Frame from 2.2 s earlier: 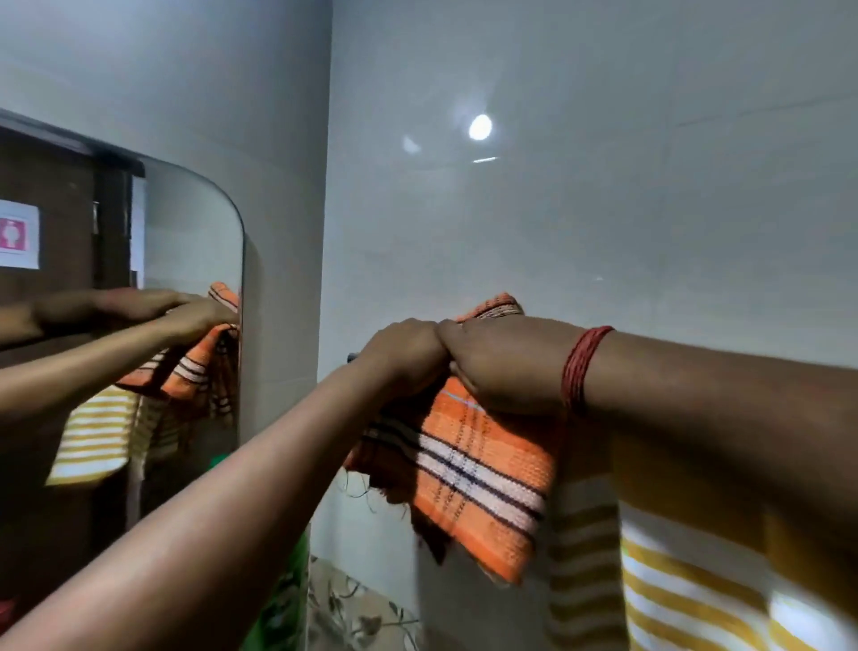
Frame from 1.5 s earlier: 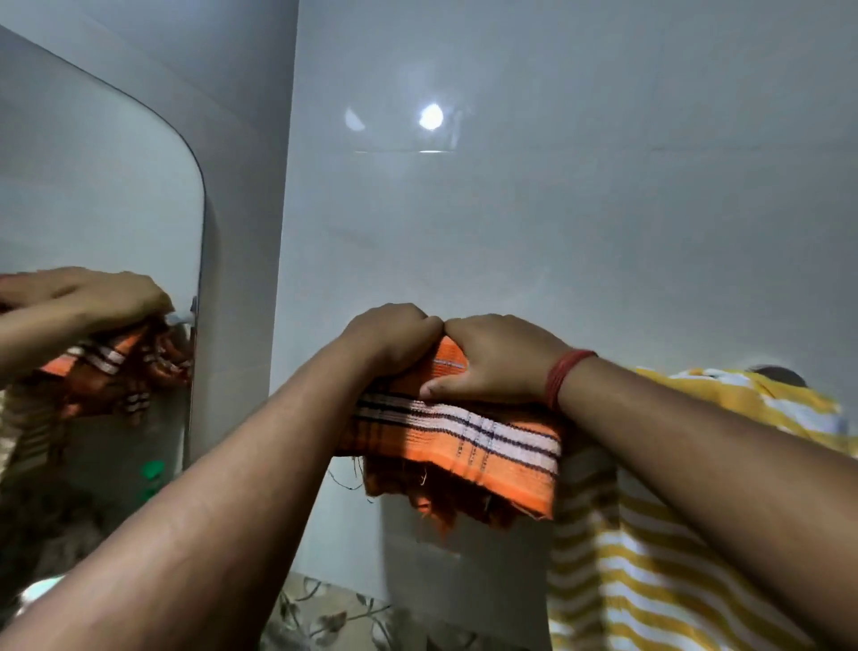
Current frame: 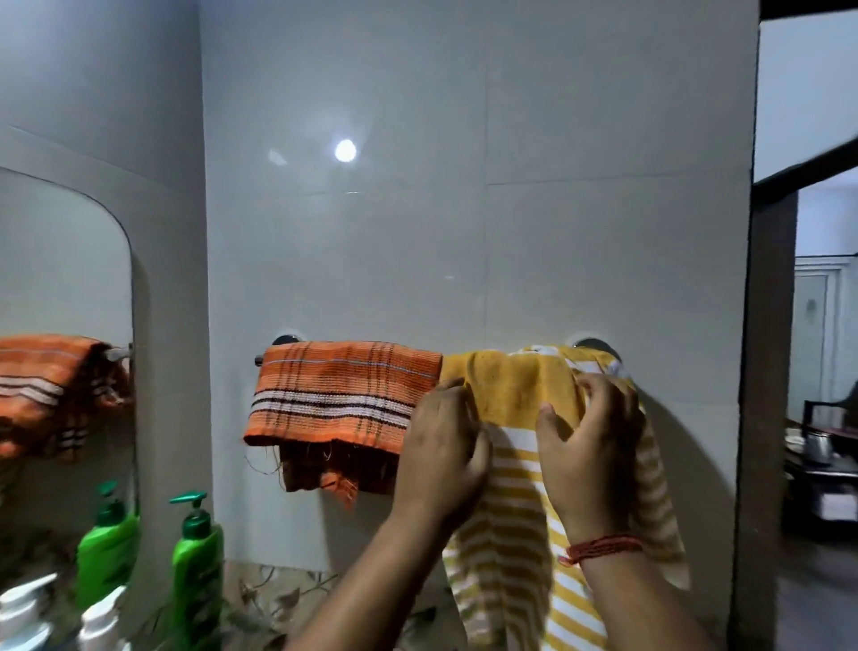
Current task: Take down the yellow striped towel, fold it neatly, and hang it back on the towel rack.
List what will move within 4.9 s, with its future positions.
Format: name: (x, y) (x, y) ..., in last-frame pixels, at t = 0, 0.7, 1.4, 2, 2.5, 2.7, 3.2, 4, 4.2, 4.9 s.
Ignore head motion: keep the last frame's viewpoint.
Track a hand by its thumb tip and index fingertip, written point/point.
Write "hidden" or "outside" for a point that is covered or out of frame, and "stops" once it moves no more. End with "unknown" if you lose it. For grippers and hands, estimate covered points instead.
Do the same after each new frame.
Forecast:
yellow and white striped towel: (530, 483) (549, 474) (527, 517) outside outside outside outside outside outside outside
left hand: (483, 428)/(471, 396) (546, 423)/(537, 411) (616, 650)/(606, 630) outside outside outside outside outside outside outside
right hand: (547, 405)/(578, 385) (551, 504)/(529, 452) (558, 571)/(546, 565) outside outside (322, 606)/outside outside outside outside outside

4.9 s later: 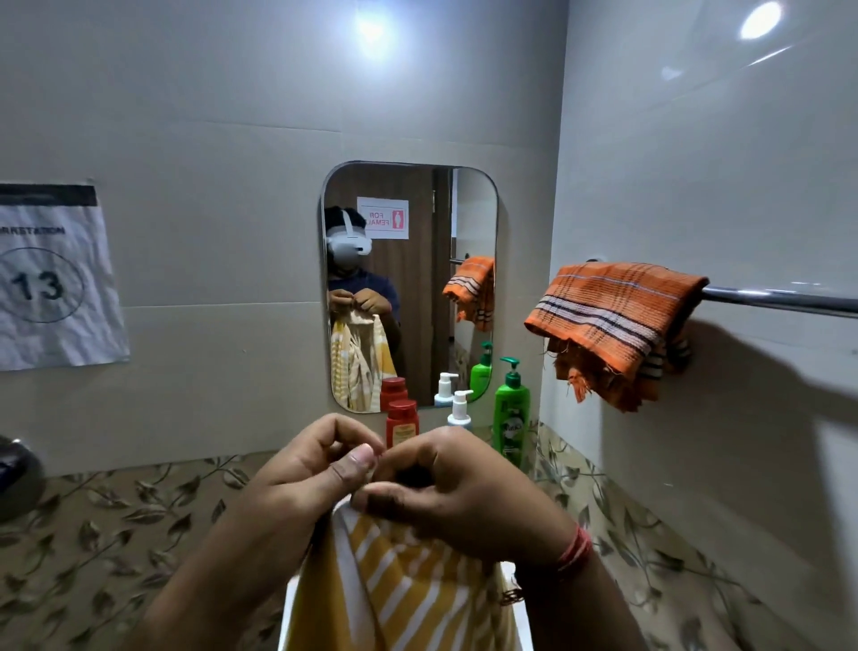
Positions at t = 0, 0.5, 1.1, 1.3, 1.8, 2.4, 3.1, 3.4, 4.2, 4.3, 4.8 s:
yellow and white striped towel: (402, 584) (396, 552) (410, 569) (365, 607) (394, 561) (372, 590) (392, 563) (355, 581) (344, 631) (331, 620) (321, 618)
left hand: (382, 457)/(384, 465) (361, 464)/(351, 484) (356, 481)/(356, 501) (372, 450)/(382, 455) (323, 474)/(320, 483) (330, 496)/(330, 497) (309, 459)/(302, 482) (279, 413)/(287, 413) (280, 443)/(279, 464) (263, 423)/(266, 444) (302, 450)/(295, 429)
right hand: (364, 487)/(360, 488) (454, 378)/(431, 401) (491, 374)/(472, 393) (401, 428)/(393, 428) (493, 369)/(475, 381) (447, 389)/(435, 402) (444, 372)/(436, 387) (419, 400)/(416, 406) (366, 489)/(380, 496) (381, 483)/(380, 492) (355, 455)/(354, 470)

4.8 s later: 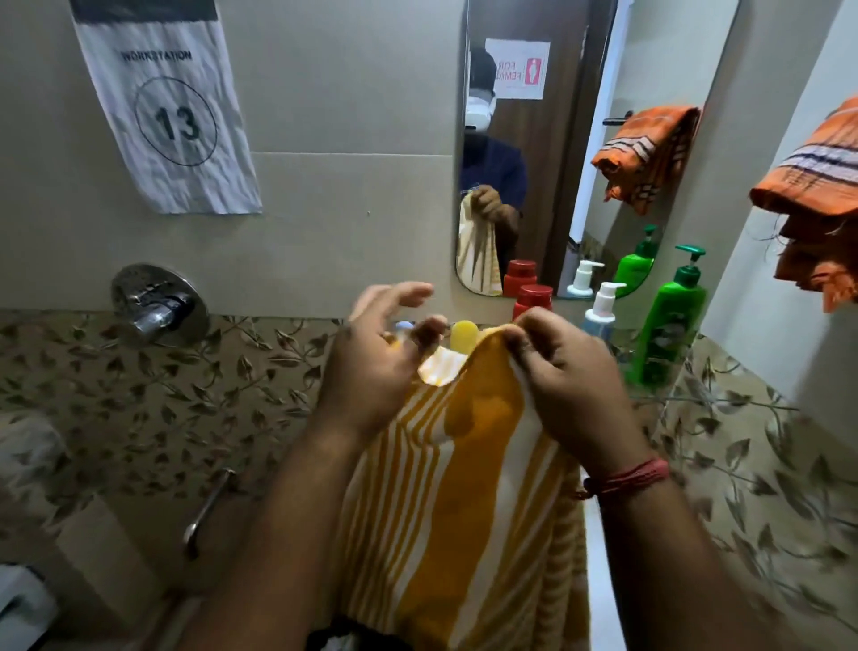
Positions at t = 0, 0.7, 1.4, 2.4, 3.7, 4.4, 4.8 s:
yellow and white striped towel: (463, 497) (420, 466) (442, 467) (496, 504) (529, 650) outside outside
left hand: (447, 318)/(436, 294) (427, 272)/(451, 300) (380, 265)/(398, 313) (446, 326)/(450, 350) (550, 461)/(564, 448) (570, 535)/(586, 500) (435, 442)/(447, 434)
right hand: (505, 334)/(505, 351) (517, 352)/(498, 348) (488, 376)/(482, 404) (541, 354)/(539, 397) (519, 411)/(524, 449) (531, 474)/(536, 501) (626, 497)/(621, 533)

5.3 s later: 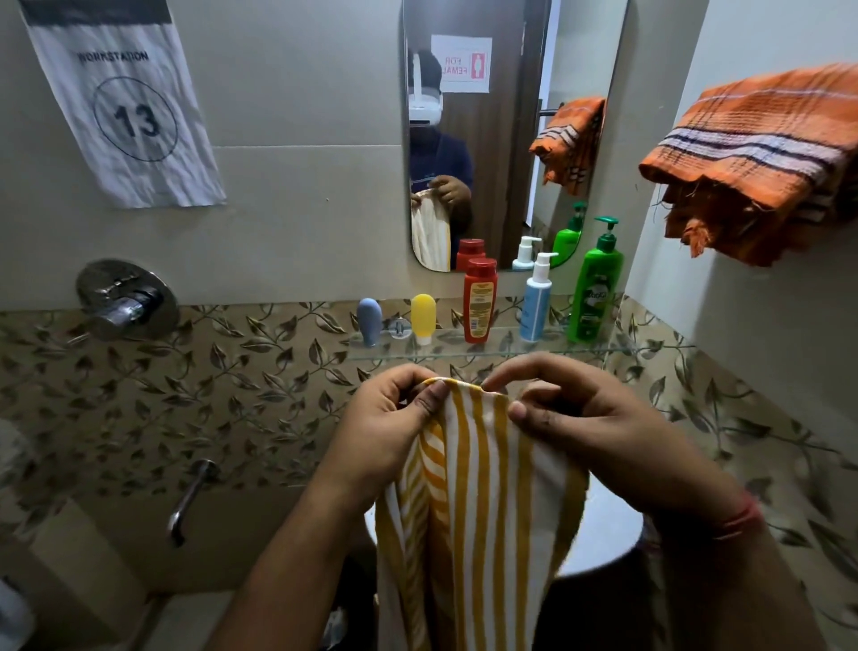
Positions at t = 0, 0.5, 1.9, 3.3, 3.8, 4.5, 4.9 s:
yellow and white striped towel: (472, 517) (450, 496) (443, 454) (456, 451) (431, 439) (407, 431) (428, 442)
left hand: (444, 385)/(453, 393) (437, 320)/(449, 316) (427, 339)/(440, 325) (423, 322)/(437, 307) (375, 283)/(386, 264) (311, 245)/(326, 231) (440, 311)/(432, 318)
right hand: (513, 402)/(490, 394) (469, 357)/(471, 365) (441, 346)/(456, 357) (441, 386)/(469, 405) (448, 375)/(445, 405) (456, 382)/(456, 411) (434, 350)/(422, 347)

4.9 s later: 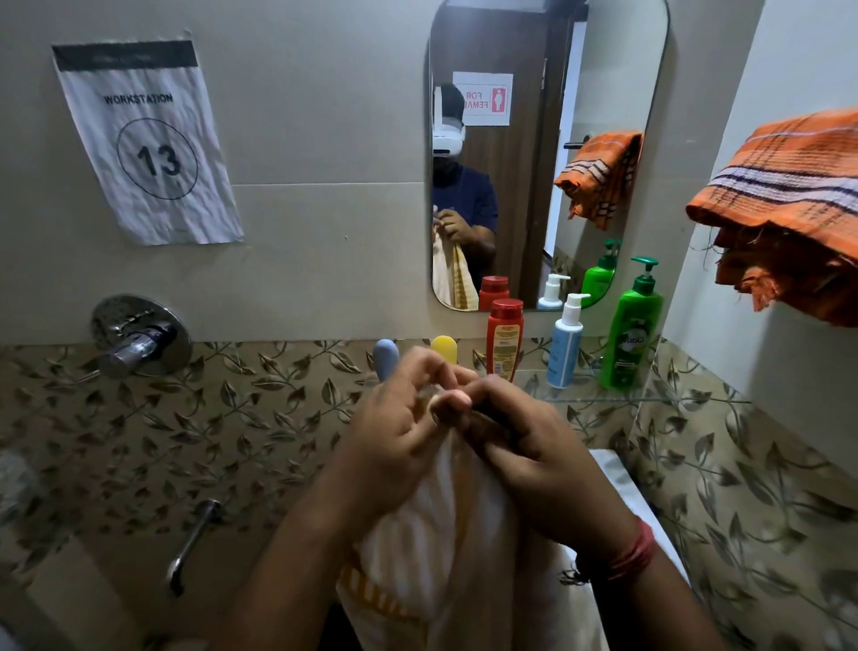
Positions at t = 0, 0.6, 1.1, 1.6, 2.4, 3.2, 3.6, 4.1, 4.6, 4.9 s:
yellow and white striped towel: (456, 550) (481, 538) (445, 504) (461, 535) (486, 536) (392, 491) (413, 489) (471, 568) (496, 568) (483, 567)
left hand: (472, 388)/(461, 391) (466, 399)/(462, 404) (358, 300)/(348, 305) (444, 383)/(449, 345) (463, 384)/(458, 390) (270, 316)/(265, 326) (302, 315)/(295, 321) (441, 371)/(462, 369) (469, 418)/(483, 394) (466, 417)/(476, 394)
right hand: (462, 425)/(449, 422) (496, 430)/(492, 449) (505, 449)/(497, 463) (470, 411)/(468, 415) (507, 435)/(509, 455) (539, 434)/(556, 460) (542, 402)/(536, 400) (448, 415)/(445, 416) (485, 417)/(491, 426) (488, 420)/(490, 424)

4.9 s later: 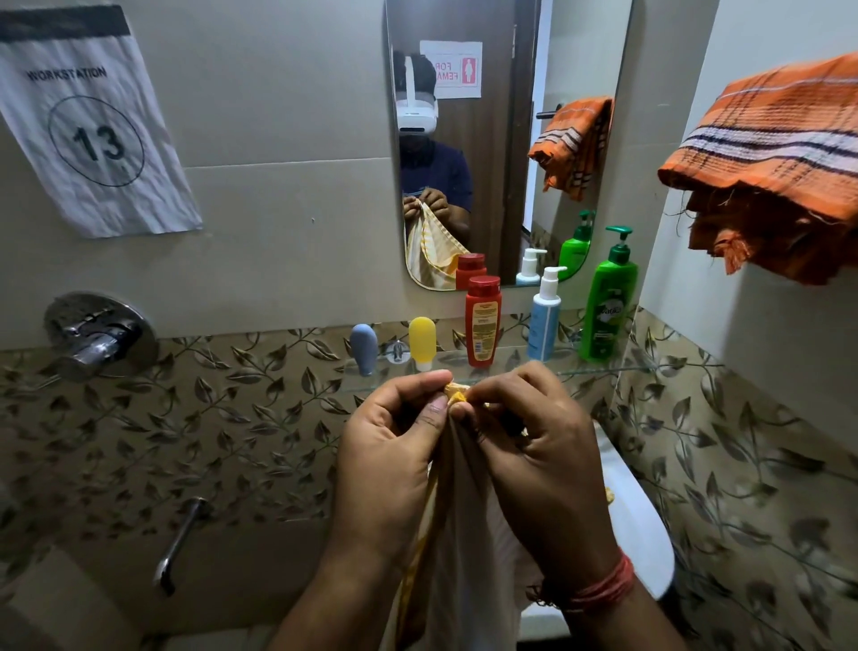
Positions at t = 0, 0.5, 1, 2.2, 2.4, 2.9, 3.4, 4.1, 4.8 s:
yellow and white striped towel: (463, 550) (474, 544) (461, 537) (406, 480) (409, 482) (427, 484) (441, 482) (470, 478) (444, 490)
left hand: (441, 399)/(450, 375) (453, 396)/(461, 380) (448, 391)/(455, 384) (235, 325)/(223, 315) (232, 334)/(220, 326) (243, 336)/(232, 330) (235, 331)/(224, 326) (251, 321)/(243, 312) (385, 320)/(387, 309)
right hand: (462, 401)/(465, 404) (462, 397)/(479, 405) (453, 402)/(459, 392) (526, 452)/(536, 463) (553, 435)/(563, 438) (582, 386)/(600, 400) (589, 383)/(606, 404) (652, 384)/(636, 368) (443, 363)/(450, 362)

